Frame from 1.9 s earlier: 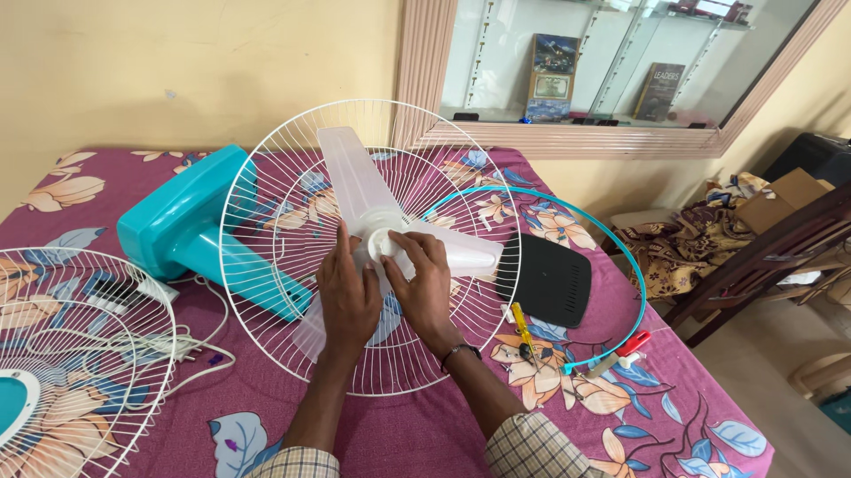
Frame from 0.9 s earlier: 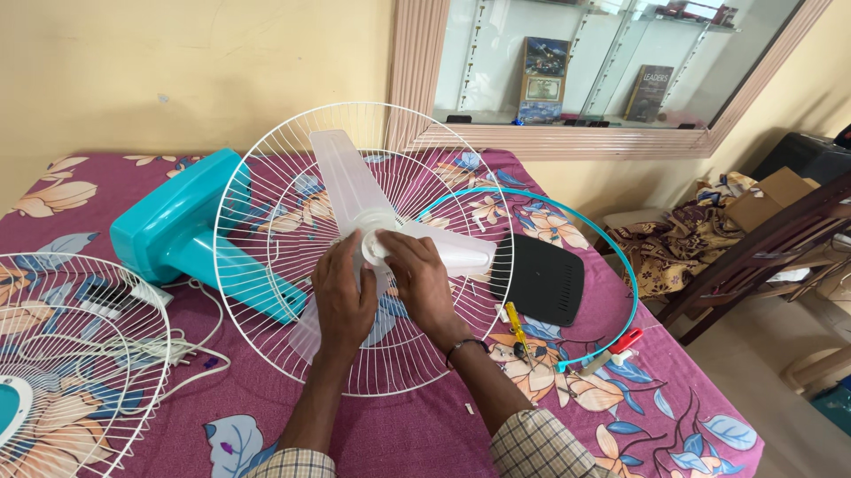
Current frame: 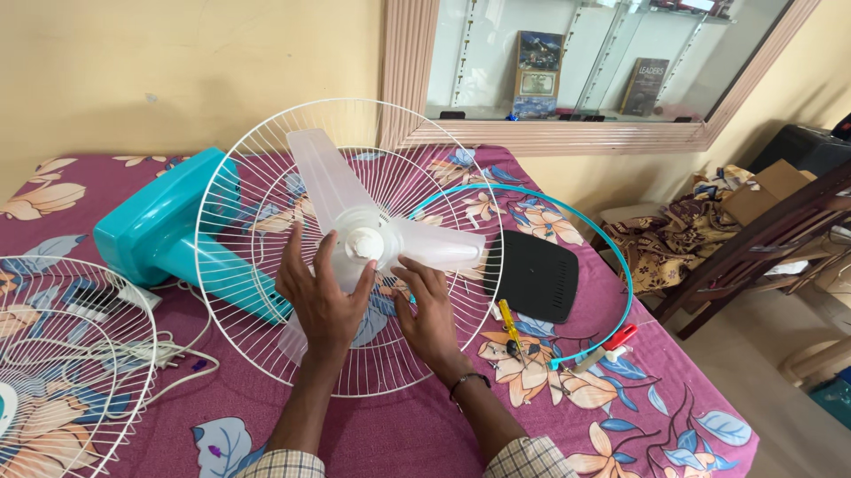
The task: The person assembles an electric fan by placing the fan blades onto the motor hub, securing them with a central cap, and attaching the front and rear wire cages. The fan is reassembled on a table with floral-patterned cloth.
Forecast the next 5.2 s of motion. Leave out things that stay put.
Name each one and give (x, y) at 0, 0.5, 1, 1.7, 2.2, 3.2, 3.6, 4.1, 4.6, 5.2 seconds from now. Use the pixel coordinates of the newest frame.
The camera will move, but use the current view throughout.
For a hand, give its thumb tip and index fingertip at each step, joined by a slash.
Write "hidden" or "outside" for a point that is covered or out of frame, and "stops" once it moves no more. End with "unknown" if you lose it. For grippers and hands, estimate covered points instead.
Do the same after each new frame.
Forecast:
left hand: (373, 265)/(328, 235) (385, 257)/(348, 239) (382, 262)/(341, 232) (383, 263)/(334, 232) (387, 260)/(336, 228) (361, 262)/(338, 232) (377, 264)/(355, 230) (385, 253)/(361, 236) (373, 254)/(356, 221) (378, 256)/(365, 228)
right hand: (395, 295)/(394, 270) (394, 301)/(392, 281) stops

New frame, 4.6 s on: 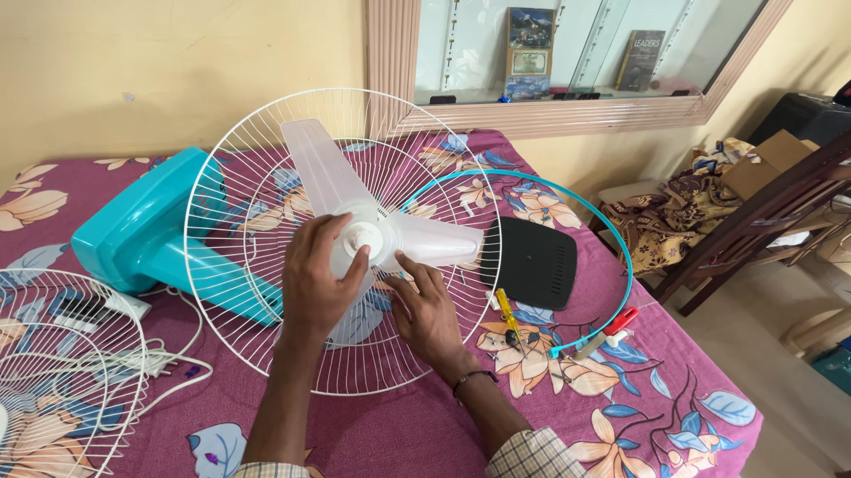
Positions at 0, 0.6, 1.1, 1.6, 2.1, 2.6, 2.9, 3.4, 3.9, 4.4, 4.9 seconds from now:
left hand: (365, 250)/(346, 217) (371, 252)/(356, 224) (378, 255)/(356, 224) (360, 256)/(352, 210) (372, 254)/(357, 215) (370, 250)/(346, 209) (358, 254)/(377, 221) (378, 252)/(358, 228) (357, 242)/(354, 216) (370, 254)/(375, 234) (377, 255)/(357, 229)

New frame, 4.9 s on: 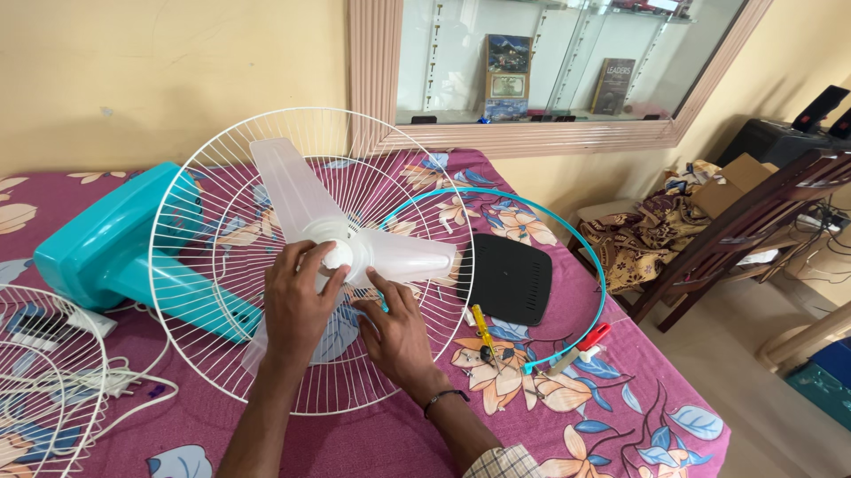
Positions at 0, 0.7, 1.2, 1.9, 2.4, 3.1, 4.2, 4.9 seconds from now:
left hand: (347, 271)/(327, 245) (327, 271)/(348, 247) (341, 269)/(330, 240) (326, 266)/(334, 236) (335, 277)/(352, 259) (346, 263)/(326, 245) (324, 281)/(347, 253) (346, 263)/(321, 248)

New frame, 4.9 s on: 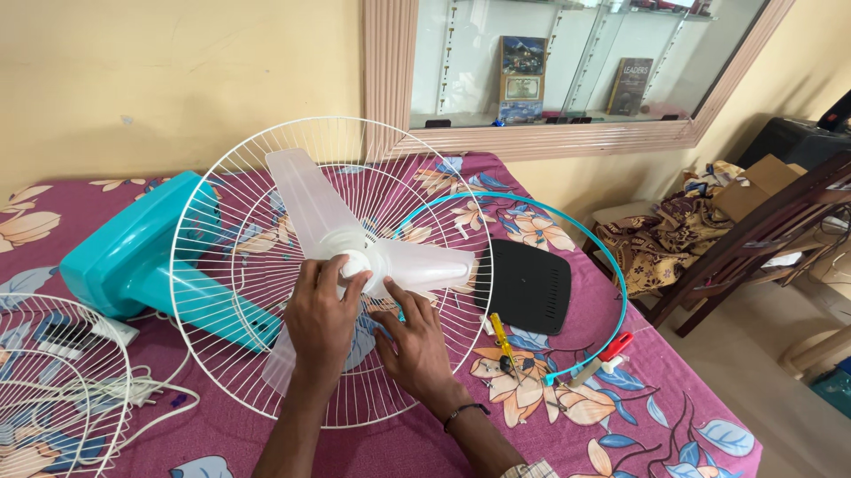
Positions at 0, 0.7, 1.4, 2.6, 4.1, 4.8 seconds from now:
left hand: (366, 274)/(342, 260) (331, 268)/(315, 263) (324, 272)/(317, 259) (328, 273)/(326, 262) (335, 279)/(331, 264) (338, 280)/(333, 264)
right hand: (376, 334)/(375, 316) (385, 305)/(384, 287) (351, 285)/(344, 259) (335, 266)/(371, 265) (354, 258)/(384, 286) (349, 271)/(375, 269)

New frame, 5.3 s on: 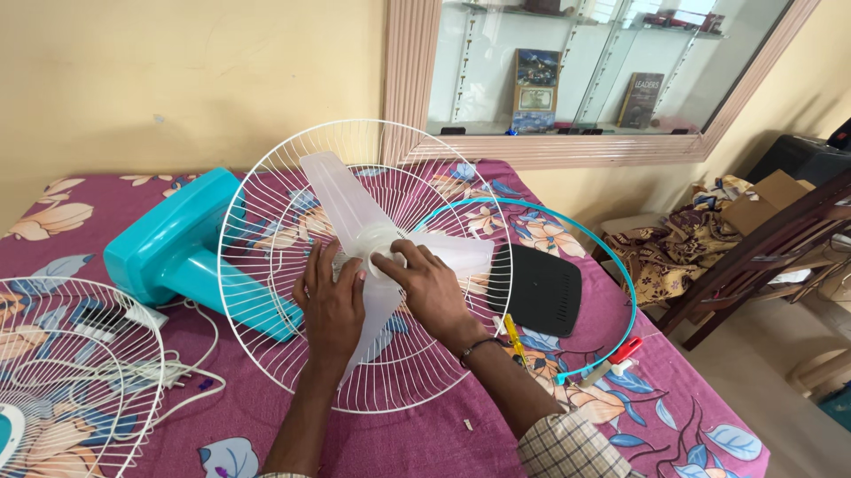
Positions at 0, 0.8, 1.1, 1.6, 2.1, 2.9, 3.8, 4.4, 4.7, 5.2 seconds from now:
left hand: (362, 275)/(357, 260) (361, 274)/(355, 260) (362, 275)/(357, 260) (363, 276)/(356, 261) (363, 275)/(356, 262) (363, 274)/(355, 263) (365, 276)/(340, 252) stops
right hand: (406, 278)/(375, 254) (370, 264)/(401, 265) (372, 268)/(398, 263) (390, 274)/(386, 248) (414, 250)/(410, 255) (377, 268)/(393, 257) (436, 250)/(428, 248) (372, 262)/(401, 264) (375, 268)/(396, 263) (393, 272)/(389, 248)

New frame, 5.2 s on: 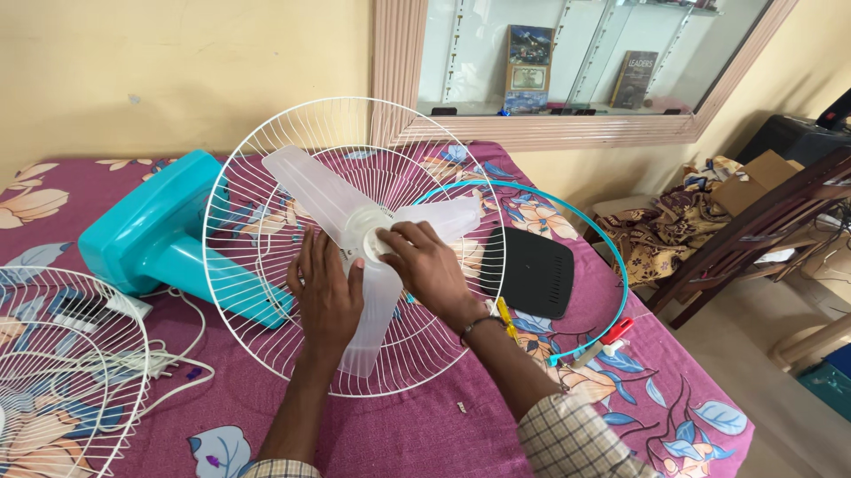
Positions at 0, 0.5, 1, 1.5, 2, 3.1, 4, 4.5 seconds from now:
right hand: (384, 256)/(379, 231) (376, 233)/(402, 242) (365, 242)/(396, 251) (366, 248)/(393, 244) (377, 254)/(391, 242) (363, 240)/(394, 261) (375, 254)/(398, 247) (382, 235)/(397, 253)

